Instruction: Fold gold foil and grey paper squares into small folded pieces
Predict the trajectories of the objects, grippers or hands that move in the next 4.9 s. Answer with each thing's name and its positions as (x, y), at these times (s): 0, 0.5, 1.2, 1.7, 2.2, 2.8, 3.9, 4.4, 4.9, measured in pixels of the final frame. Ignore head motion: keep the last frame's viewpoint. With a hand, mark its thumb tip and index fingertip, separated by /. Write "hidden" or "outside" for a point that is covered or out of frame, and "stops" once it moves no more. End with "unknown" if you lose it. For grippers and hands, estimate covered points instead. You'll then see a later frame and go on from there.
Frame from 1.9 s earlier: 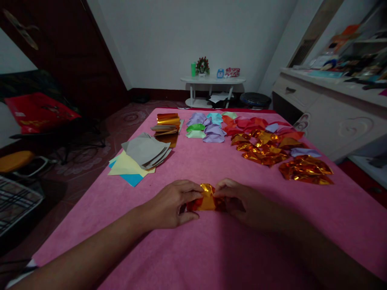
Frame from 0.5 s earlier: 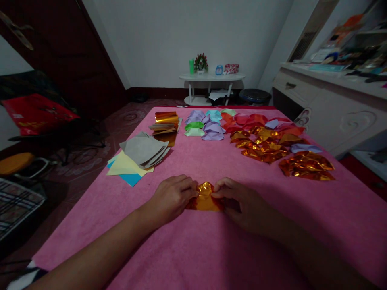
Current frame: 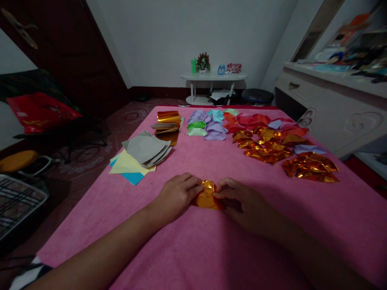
gold foil paper sheet with grey back: (207, 196) (207, 195) (207, 189) (209, 189) (209, 190) (208, 190) (206, 180) (205, 180) (207, 175)
left hand: (200, 193)/(205, 189) (194, 197)/(205, 194) (196, 195)/(203, 192) (200, 189)/(201, 189) (202, 189)/(198, 189) (206, 192)/(203, 184) (204, 178)/(199, 180) (207, 180)/(200, 187) (199, 175)/(201, 166)
right hand: (230, 206)/(214, 201) (226, 208)/(216, 204) (219, 196)/(215, 201) (221, 193)/(221, 197) (223, 193)/(224, 197) (222, 193)/(220, 193) (215, 179)/(214, 191) (217, 177)/(214, 190) (223, 172)/(221, 166)

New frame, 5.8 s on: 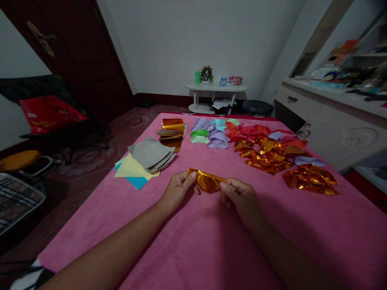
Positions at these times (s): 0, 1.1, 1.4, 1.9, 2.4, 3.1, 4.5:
gold foil paper sheet with grey back: (208, 181) (200, 204) (201, 200) (207, 192) (207, 190) (210, 192) (204, 194)
left hand: (198, 173)/(200, 187) (203, 181)/(207, 180) (202, 179)/(207, 180) (203, 187)/(203, 180) (202, 188)/(204, 184) (207, 201)/(209, 200) (203, 208)/(208, 208)
right hand: (221, 183)/(226, 198) (218, 187)/(213, 182) (210, 198)/(206, 189) (218, 188)/(218, 188) (220, 190)/(215, 190) (224, 205)/(215, 195) (218, 201)/(217, 193)

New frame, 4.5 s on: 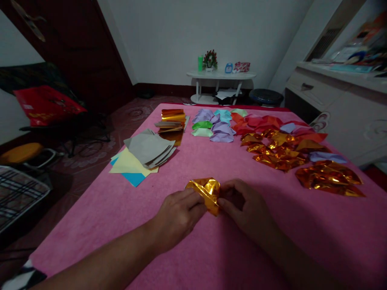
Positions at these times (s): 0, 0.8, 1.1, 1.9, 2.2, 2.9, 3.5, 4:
left hand: (206, 210)/(211, 210) (201, 208)/(207, 208) (206, 208)/(209, 201) (196, 185)/(198, 185) (195, 185)/(195, 193) (196, 181)/(197, 174) (192, 176)/(193, 192) (192, 178)/(190, 196)
right hand: (223, 201)/(221, 193) (228, 192)/(224, 182) (224, 195)/(222, 183) (222, 196)/(218, 190) (223, 196)/(218, 193) (238, 199)/(225, 201) (233, 187)/(232, 181) (226, 190)/(222, 190)

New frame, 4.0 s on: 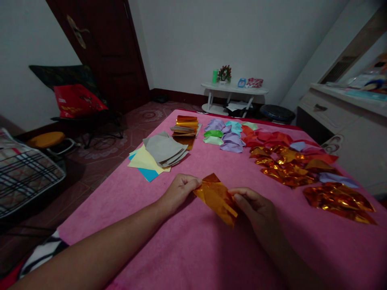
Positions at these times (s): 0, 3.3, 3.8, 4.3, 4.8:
gold foil paper sheet with grey back: (216, 198) (208, 193) (210, 197) (220, 198) (216, 184)
left hand: (203, 180)/(200, 196) (205, 180)/(202, 179) (209, 184)/(206, 184) (211, 188)/(212, 173) (207, 185)/(208, 173)

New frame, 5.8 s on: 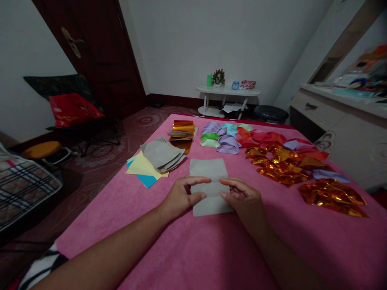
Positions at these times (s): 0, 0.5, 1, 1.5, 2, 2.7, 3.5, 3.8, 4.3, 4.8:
gold foil paper sheet with grey back: (210, 187) (211, 185) (205, 186) (207, 198) (212, 194) (214, 182) (214, 195) (218, 189) stops
left hand: (208, 195)/(209, 181) (209, 196)/(204, 165) (205, 188)/(194, 159) (206, 190)/(207, 182) (206, 187)/(191, 159) (209, 186)/(210, 194) (207, 179)/(203, 162) (212, 191)/(212, 178) (210, 190)/(211, 182) (213, 192)/(213, 179)
right hand: (223, 192)/(220, 183) (224, 191)/(220, 186) (223, 191)/(219, 184) (220, 192)/(219, 186) (226, 188)/(233, 170) (223, 197)/(221, 185) (226, 187)/(222, 185) (227, 185)/(226, 179) (224, 190)/(222, 182) (226, 185)/(224, 183)

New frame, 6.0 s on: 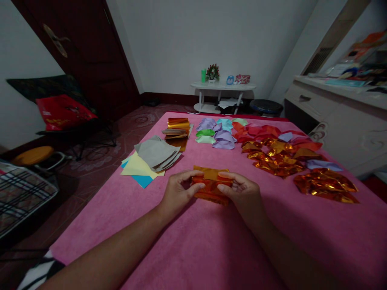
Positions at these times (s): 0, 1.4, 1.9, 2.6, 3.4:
gold foil paper sheet with grey back: (211, 185) (212, 191) (215, 177) (215, 207) (212, 191)
left hand: (205, 185)/(204, 175) (200, 180)/(200, 183) (203, 176)/(205, 187) (215, 190)/(207, 201) (204, 180)/(203, 180)
right hand: (219, 186)/(220, 175) (225, 182)/(224, 186) (225, 187)/(232, 201) (219, 185)/(221, 194) (224, 193)/(218, 179)

